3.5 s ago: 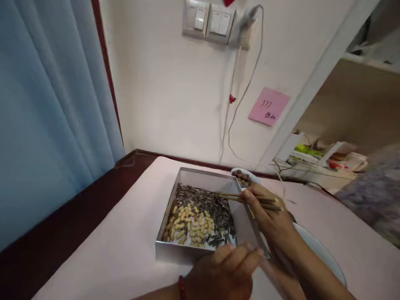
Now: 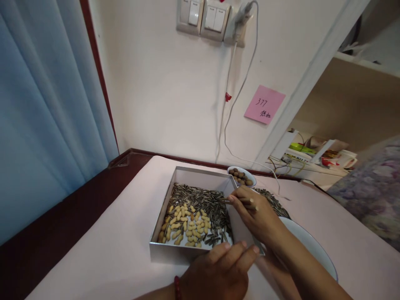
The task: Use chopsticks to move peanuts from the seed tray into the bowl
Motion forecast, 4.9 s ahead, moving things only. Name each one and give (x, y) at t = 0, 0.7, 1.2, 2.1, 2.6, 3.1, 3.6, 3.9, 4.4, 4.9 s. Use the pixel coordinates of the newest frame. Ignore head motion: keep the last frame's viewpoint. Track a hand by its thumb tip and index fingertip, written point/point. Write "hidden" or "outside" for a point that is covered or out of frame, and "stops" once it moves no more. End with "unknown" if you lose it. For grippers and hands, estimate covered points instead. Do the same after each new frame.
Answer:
pair of wooden chopsticks: (239, 202) (349, 211) (298, 209) (255, 209) (343, 211) (256, 200) (235, 192) (247, 196) (241, 196) (254, 199)
right hand: (230, 194)/(233, 206) (337, 195)/(318, 201) (295, 199)/(282, 205) (245, 198)/(247, 214) (340, 198)/(325, 203) (250, 194)/(248, 205) (231, 184)/(235, 196) (241, 187)/(244, 201) (235, 188)/(237, 201) (246, 189)/(247, 204)

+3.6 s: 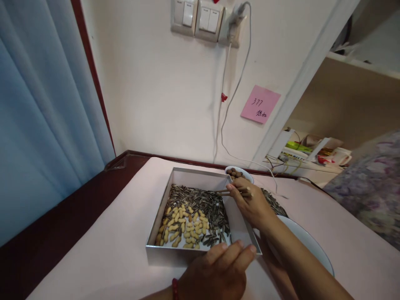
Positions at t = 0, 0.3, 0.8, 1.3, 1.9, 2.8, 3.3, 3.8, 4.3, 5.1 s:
pair of wooden chopsticks: (233, 193) (243, 196) (238, 196) (250, 198) (250, 200) (260, 202) (330, 203) (240, 194) (237, 193) (322, 200)
right hand: (228, 184)/(233, 196) (238, 187)/(242, 201) (232, 188)/(234, 201) (243, 189)/(244, 203) (243, 190)/(246, 205) (257, 193)/(255, 208) (327, 189)/(314, 195) (238, 186)/(238, 197) (233, 184)/(234, 196) (322, 186)/(309, 193)

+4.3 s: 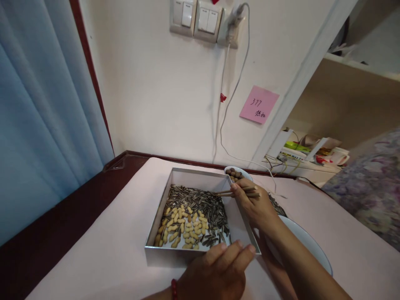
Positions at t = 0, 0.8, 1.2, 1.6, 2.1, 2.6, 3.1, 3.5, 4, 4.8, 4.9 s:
pair of wooden chopsticks: (236, 193) (319, 199) (261, 196) (228, 191) (252, 197) (322, 201) (236, 196) (229, 194) (324, 208) (230, 193) (226, 191)
right hand: (232, 184)/(233, 196) (320, 186)/(307, 192) (256, 188)/(251, 198) (226, 181)/(228, 193) (250, 187)/(245, 198) (324, 190)/(310, 195) (231, 188)/(231, 199) (226, 186)/(227, 197) (316, 193)/(303, 196) (225, 184)/(225, 194) (222, 183)/(222, 194)

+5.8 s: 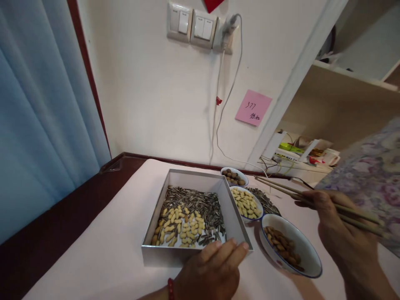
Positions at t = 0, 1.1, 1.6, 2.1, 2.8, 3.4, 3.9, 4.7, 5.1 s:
pair of wooden chopsticks: (316, 203) (209, 192) (234, 202) (322, 206) (212, 191) (224, 194) (315, 202) (235, 195) (207, 190)
left hand: (237, 270)/(240, 265) (242, 273)/(245, 259) (238, 269)/(243, 261) (238, 270)/(239, 265) (240, 271)/(246, 259) (241, 270)/(246, 257) (239, 270)/(239, 265) (240, 270)/(246, 256) (242, 274)/(245, 260)
right hand: (315, 191)/(303, 195) (203, 185)/(207, 198) (232, 192)/(228, 204) (325, 194)/(314, 201) (207, 183)/(209, 194) (222, 185)/(220, 196) (314, 191)/(304, 196) (233, 187)/(228, 194) (204, 181)/(207, 194)

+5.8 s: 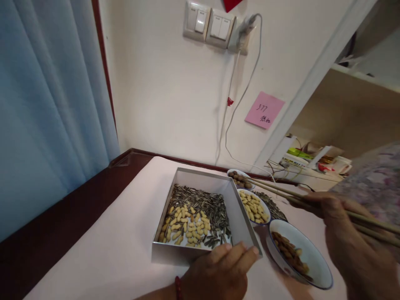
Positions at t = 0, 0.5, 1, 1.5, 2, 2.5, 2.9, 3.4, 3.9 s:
pair of wooden chopsticks: (319, 206) (322, 208) (218, 190) (229, 195) (244, 197) (262, 198) (213, 186) (220, 190) (249, 201)
left hand: (247, 274)/(248, 267) (244, 271)/(247, 267) (248, 274)/(254, 262) (249, 274)/(255, 262) (247, 274)/(246, 270) (247, 271)/(249, 267) (249, 275)/(255, 261) (249, 275)/(253, 263) (246, 272)/(249, 268)
right hand: (321, 198)/(308, 199) (322, 198)/(307, 199) (214, 181)/(215, 192) (227, 187)/(224, 199) unknown

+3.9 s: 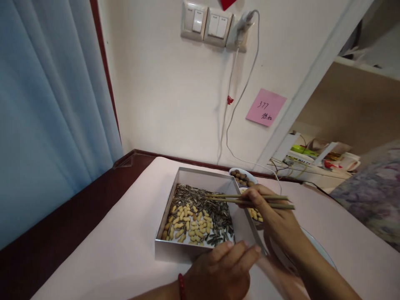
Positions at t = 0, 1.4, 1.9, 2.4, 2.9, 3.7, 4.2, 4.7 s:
pair of wooden chopsticks: (250, 199) (273, 202) (330, 205) (230, 199) (247, 204) (254, 206) (215, 198) (252, 201)
left hand: (249, 270)/(251, 266) (249, 270)/(250, 266) (249, 273)/(249, 268) (249, 271)/(254, 264) (251, 273)/(256, 264) (250, 272)/(254, 264) (250, 271)/(258, 261) (250, 270)/(259, 261)
right hand: (250, 190)/(244, 200) (271, 193)/(261, 199) (331, 193)/(316, 197) (224, 190)/(226, 204) (244, 195)/(238, 203) (255, 196)/(246, 203) (209, 190)/(212, 204) (249, 193)/(242, 199)

